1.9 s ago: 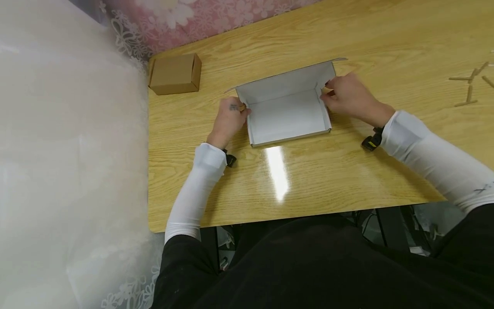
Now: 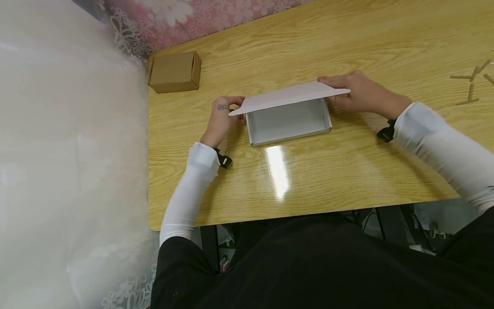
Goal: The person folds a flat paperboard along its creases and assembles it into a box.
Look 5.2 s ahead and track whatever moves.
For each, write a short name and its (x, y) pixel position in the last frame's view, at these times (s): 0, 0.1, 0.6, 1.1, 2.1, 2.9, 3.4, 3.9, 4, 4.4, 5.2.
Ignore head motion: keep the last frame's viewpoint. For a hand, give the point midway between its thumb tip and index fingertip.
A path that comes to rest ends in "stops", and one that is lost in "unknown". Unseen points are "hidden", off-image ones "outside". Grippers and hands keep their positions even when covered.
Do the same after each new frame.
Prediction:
left hand: (250, 111) (250, 108) (251, 106) (252, 111) (253, 121) (254, 139) (244, 126) (253, 126) (255, 128) (250, 124) (246, 120)
right hand: (326, 90) (328, 87) (324, 90) (322, 95) (325, 102) (330, 124) (334, 107) (327, 122) (328, 122) (330, 118) (334, 102)

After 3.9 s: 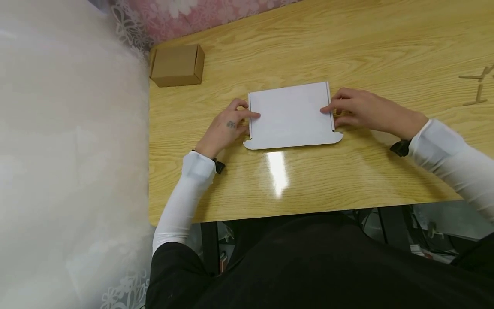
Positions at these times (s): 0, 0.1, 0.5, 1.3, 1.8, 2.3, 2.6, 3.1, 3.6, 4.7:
white paperboard mailer box: (292, 115) (292, 115) (292, 115) (294, 110) (294, 105) (292, 105) (292, 104) (292, 103) (291, 103) (292, 107)
left hand: (257, 123) (259, 125) (255, 121) (251, 116) (248, 106) (251, 103) (248, 105) (249, 102) (247, 97) (250, 106)
right hand: (333, 120) (334, 120) (336, 116) (342, 100) (344, 90) (337, 81) (344, 82) (342, 83) (340, 82) (343, 90)

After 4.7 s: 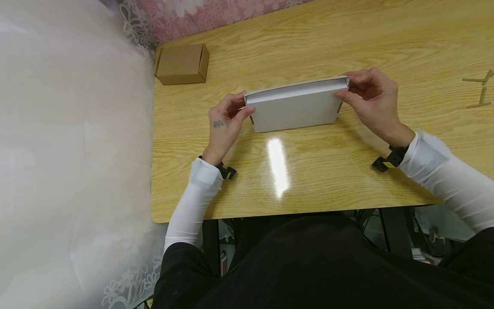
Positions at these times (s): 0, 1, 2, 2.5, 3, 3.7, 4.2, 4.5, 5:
white paperboard mailer box: (296, 106) (296, 106) (295, 106) (296, 109) (298, 113) (299, 120) (296, 117) stops
left hand: (255, 104) (255, 106) (259, 101) (263, 107) (271, 109) (280, 122) (281, 134) (281, 139) (278, 137)
right hand: (347, 90) (345, 89) (335, 90) (336, 97) (329, 101) (318, 118) (316, 132) (316, 136) (315, 138)

